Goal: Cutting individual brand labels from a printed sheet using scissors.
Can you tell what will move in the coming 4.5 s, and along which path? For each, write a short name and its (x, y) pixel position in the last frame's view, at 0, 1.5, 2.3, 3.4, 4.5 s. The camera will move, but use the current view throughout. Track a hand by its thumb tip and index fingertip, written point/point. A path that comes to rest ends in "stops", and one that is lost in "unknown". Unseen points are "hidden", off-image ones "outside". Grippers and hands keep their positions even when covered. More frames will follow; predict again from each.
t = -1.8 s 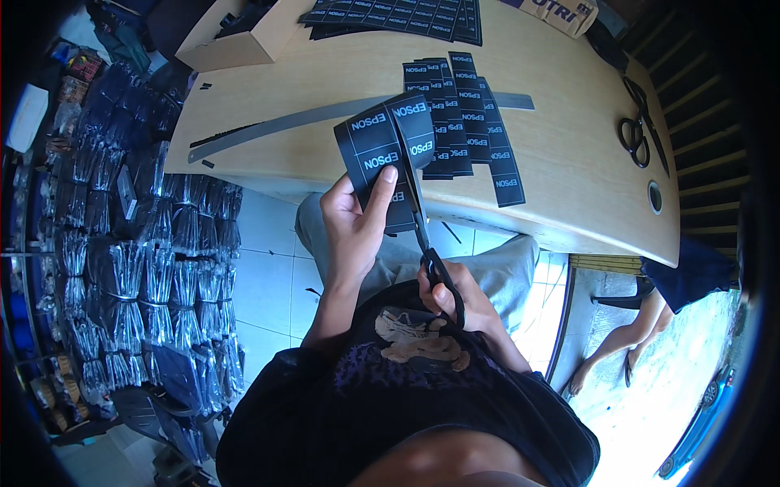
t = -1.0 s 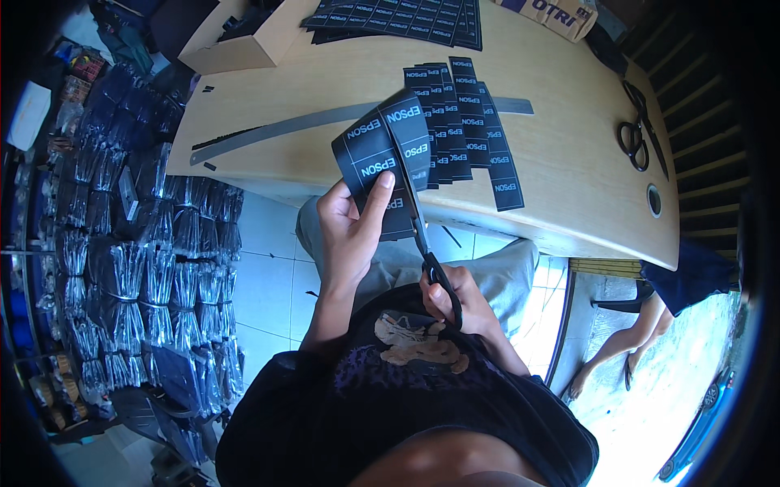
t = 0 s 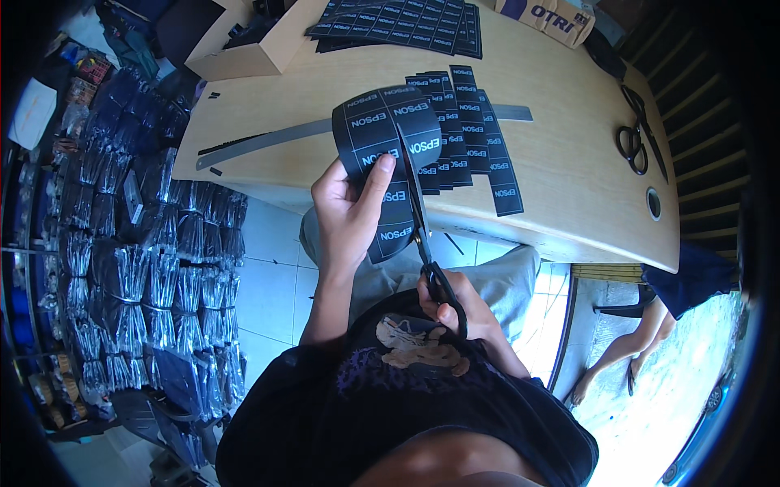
large black-handled scissors: (425, 247) (430, 241) (432, 233) (448, 180) (490, 118)
black EPSON label strip: (375, 158) (391, 156) (393, 160) (418, 102) (384, 126)
black EPSON label strip: (419, 131) (429, 127) (443, 142) (456, 97) (429, 92)
left hand: (388, 158)/(389, 149) (406, 164)/(406, 158) (406, 152)/(407, 145) (433, 106)/(434, 106) (385, 87)/(363, 69)
right hand: (441, 313)/(430, 305) (436, 290)/(430, 302) (458, 307)/(432, 292) (457, 235)/(437, 248) (459, 141)/(460, 158)

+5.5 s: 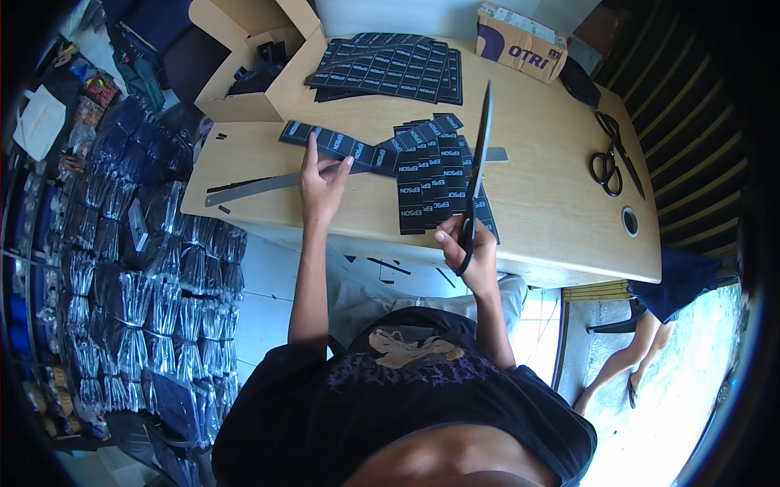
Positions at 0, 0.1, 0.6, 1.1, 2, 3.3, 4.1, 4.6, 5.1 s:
large black-handled scissors: (472, 197) (476, 201) (486, 225) (484, 234) (434, 317) (404, 292) (407, 294) (402, 294) (400, 281)
black EPSON label strip: (335, 145) (332, 163) (337, 171) (334, 183) (346, 198) (356, 207) (356, 205) (349, 206) (363, 215)
left hand: (350, 162)/(312, 135) (348, 176)/(306, 161) (314, 191)/(305, 168) (339, 230)/(317, 216) (359, 241)/(362, 246) (378, 248)/(378, 244) (379, 244)/(381, 242) (360, 220)/(363, 221) (375, 236)/(376, 234)
right hand: (435, 235)/(444, 230) (440, 240)/(449, 235) (456, 262)/(463, 259) (461, 272)/(467, 271) (452, 360)/(449, 355) (414, 330)/(411, 340) (413, 326)/(420, 345) (415, 333)/(417, 348) (418, 325)/(405, 331)

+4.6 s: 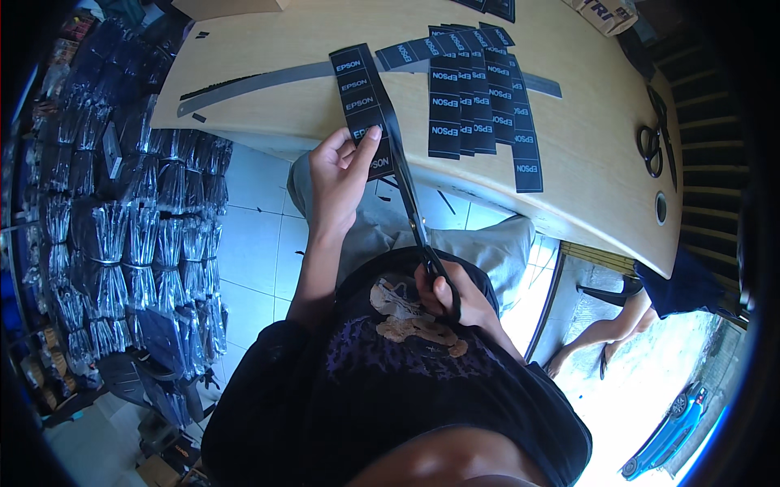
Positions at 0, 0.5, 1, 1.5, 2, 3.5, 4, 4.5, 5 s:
large black-handled scissors: (418, 229) (419, 214) (419, 211) (422, 208) (419, 207) (414, 210) (424, 213) (431, 223) (449, 232)
black EPSON label strip: (363, 112) (381, 125) (381, 125) (389, 131) (385, 130) (374, 99) (369, 124) (373, 144) (381, 113)
left hand: (376, 131)/(379, 132) (395, 153)/(396, 150) (396, 154)/(398, 149) (404, 163)/(404, 157) (401, 158)/(402, 157) (367, 95)/(373, 101) (375, 130)/(356, 90) (380, 125)/(378, 115) (396, 140)/(382, 90)
right hand: (432, 281)/(427, 294) (441, 276)/(416, 272) (434, 269)/(413, 267) (438, 260)/(412, 262) (434, 257)/(424, 268) (431, 263)/(425, 278) (440, 262)/(424, 275) (457, 276)/(433, 285) (488, 301)/(448, 292)

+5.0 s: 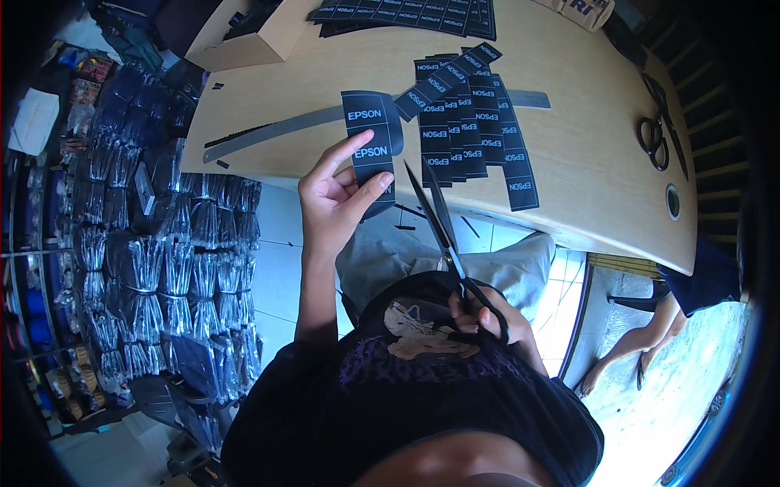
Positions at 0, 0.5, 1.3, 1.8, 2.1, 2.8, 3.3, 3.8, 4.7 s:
large black-handled scissors: (451, 256) (446, 255) (439, 232) (440, 227) (439, 225) (440, 223) (440, 220) (438, 216) (456, 213)
black EPSON label strip: (372, 153) (396, 156) (402, 162) (403, 160) (401, 164) (409, 174) (410, 173) (412, 174) (412, 191)
left hand: (387, 177)/(370, 133) (411, 192)/(393, 142) (412, 196)/(393, 145) (418, 195)/(396, 143) (423, 194)/(394, 140) (427, 197)/(400, 145) (431, 194)/(403, 138) (431, 191)/(401, 136) (425, 185)/(395, 127)
right hand: (488, 319)/(457, 314) (479, 316)/(453, 315) (460, 302)/(438, 288) (458, 297)/(436, 284) (456, 293)/(434, 283) (463, 287)/(438, 282) (455, 277)/(446, 283) (450, 273)/(438, 286) (480, 275)/(453, 279)

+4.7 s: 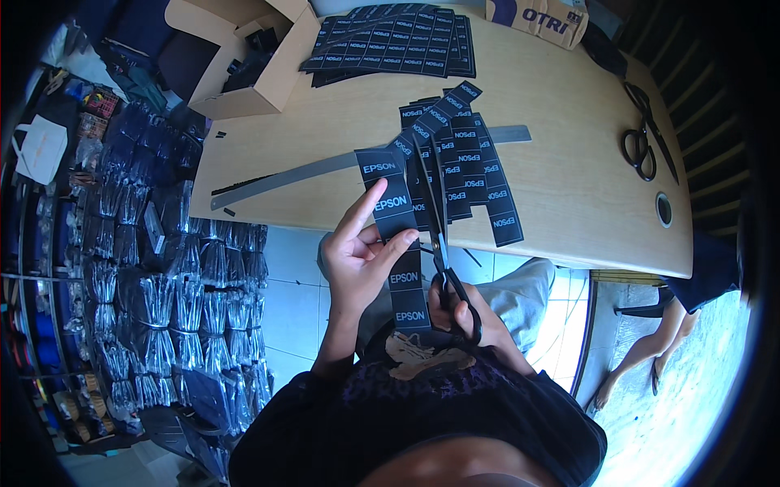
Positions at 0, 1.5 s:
large black-handled scissors: (441, 253) (427, 228)
left hand: (410, 231)/(380, 180) (415, 259)/(396, 205)
right hand: (465, 310)/(444, 314) (433, 271)/(428, 290)

